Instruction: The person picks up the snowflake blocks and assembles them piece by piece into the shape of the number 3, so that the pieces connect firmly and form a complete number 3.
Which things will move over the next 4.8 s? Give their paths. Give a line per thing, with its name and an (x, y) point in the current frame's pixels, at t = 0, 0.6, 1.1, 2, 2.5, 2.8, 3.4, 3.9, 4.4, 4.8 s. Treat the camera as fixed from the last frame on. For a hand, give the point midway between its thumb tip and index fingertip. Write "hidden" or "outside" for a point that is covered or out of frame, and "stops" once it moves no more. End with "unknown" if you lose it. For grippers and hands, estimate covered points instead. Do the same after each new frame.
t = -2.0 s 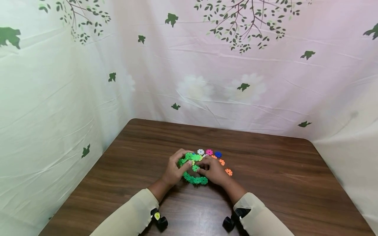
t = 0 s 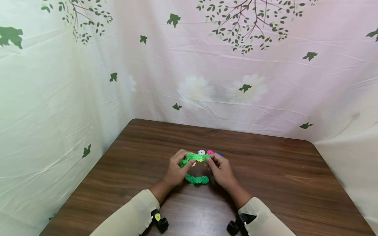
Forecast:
green snowflake block chain: (185, 165) (186, 165) (186, 165) (186, 166) (189, 168) (189, 165) (193, 161) (198, 159) (200, 163) (197, 165)
green snowflake block: (207, 156) (206, 155) (205, 155) (206, 156) (208, 155) (205, 149) (200, 144) (199, 145) (191, 149) (186, 156)
right hand: (209, 161) (209, 161) (207, 162) (208, 160) (212, 154) (217, 152) (210, 156) (204, 162) stops

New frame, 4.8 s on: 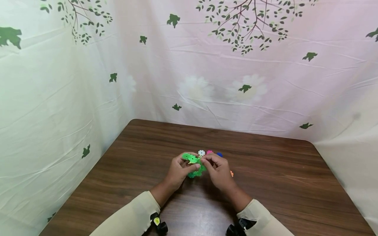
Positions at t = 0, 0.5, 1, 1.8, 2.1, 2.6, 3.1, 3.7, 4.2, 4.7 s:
green snowflake block: (186, 157) (183, 157) (178, 154) (181, 154) (180, 154) (181, 154) (182, 155) (183, 156) (184, 157) (186, 159)
orange snowflake block: hidden hidden hidden (222, 164) (222, 164) (222, 163) (222, 164) (220, 160) (215, 161) (211, 163)
right hand: (204, 162) (209, 159) (216, 154) (227, 158) (227, 161) (226, 165) (226, 166) (223, 161) (217, 162) (213, 164)

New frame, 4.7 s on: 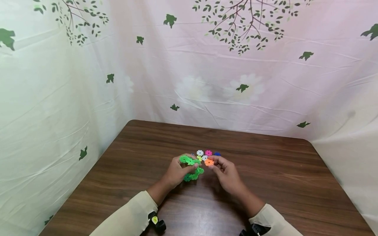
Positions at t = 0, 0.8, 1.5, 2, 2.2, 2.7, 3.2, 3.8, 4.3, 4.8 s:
orange snowflake block: (209, 163) (207, 165) (207, 168) (206, 166) (204, 164) (203, 165) stops
orange snowflake block: (227, 174) (227, 174) (227, 174) (227, 174) (227, 174) (227, 174) (227, 174) (228, 172) (226, 170) (221, 168)
right hand: (211, 164) (209, 167) (207, 169) (208, 167) (210, 165) (222, 160) (229, 173) (231, 176) (229, 175) (223, 171)

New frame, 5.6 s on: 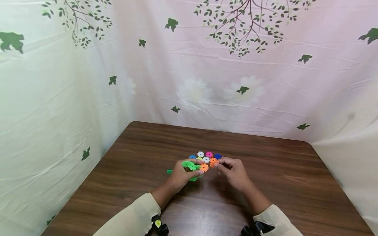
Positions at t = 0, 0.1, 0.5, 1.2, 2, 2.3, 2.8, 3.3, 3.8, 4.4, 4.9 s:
green snowflake block chain: (191, 170) (191, 170) (191, 169) (191, 171) (191, 171) (193, 170) (195, 172) (196, 172) (198, 176) (191, 177) (191, 181)
green snowflake block: (185, 165) (186, 165) (186, 164) (185, 166) (185, 165) (187, 166) (188, 168) (188, 170) (203, 185) (208, 186) (216, 180)
orange snowflake block: (214, 163) (214, 163) (212, 164) (211, 166) (210, 165) (211, 163) (211, 161) (211, 159) (212, 159) (207, 158) (202, 159)
left hand: (206, 168) (206, 168) (206, 169) (207, 170) (206, 169) (206, 167) (201, 161) stops
right hand: (218, 167) (217, 168) (215, 169) (214, 172) (213, 169) (216, 165) (217, 162) (216, 162) (215, 161) (212, 160) (207, 160)

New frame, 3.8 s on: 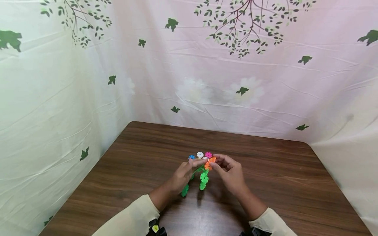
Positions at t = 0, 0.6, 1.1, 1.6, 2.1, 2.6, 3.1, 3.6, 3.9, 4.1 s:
green snowflake block chain: (198, 177) (191, 178) (191, 181) (189, 183) (189, 185) stops
green snowflake block: (203, 186) (208, 187) (215, 181) (213, 179) (213, 182) (214, 183) stops
orange snowflake block: (208, 166) (205, 166) (203, 166) (200, 166) (201, 168) (201, 168) stops
orange snowflake block: (212, 160) (207, 158) (202, 159) (198, 160) (198, 162) (199, 163) stops
orange snowflake block: (213, 160) (213, 160) (213, 160) (213, 160) (213, 160) (212, 161) (213, 162) (211, 161) (207, 159) (205, 160)
right hand: (215, 162) (211, 161) (207, 161) (217, 156) (216, 161) (215, 163) (217, 163) (214, 162) (211, 161) (210, 161)

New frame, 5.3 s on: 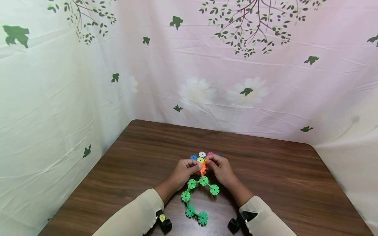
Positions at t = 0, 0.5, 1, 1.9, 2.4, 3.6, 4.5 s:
green snowflake block chain: (189, 189) (186, 189) (186, 189) (178, 185) stops
green snowflake block: (214, 189) (211, 192) (211, 192) (202, 182) (199, 185) stops
orange snowflake block: (203, 173) (201, 175) (201, 175) (190, 170) stops
orange snowflake block: (203, 168) (202, 170) (203, 169) (190, 165) stops
orange snowflake block: (206, 163) (205, 165) (205, 164) (192, 158) (191, 160) stops
left hand: (204, 169) (204, 170) (204, 169) (196, 157) (195, 160) (195, 161) (196, 163)

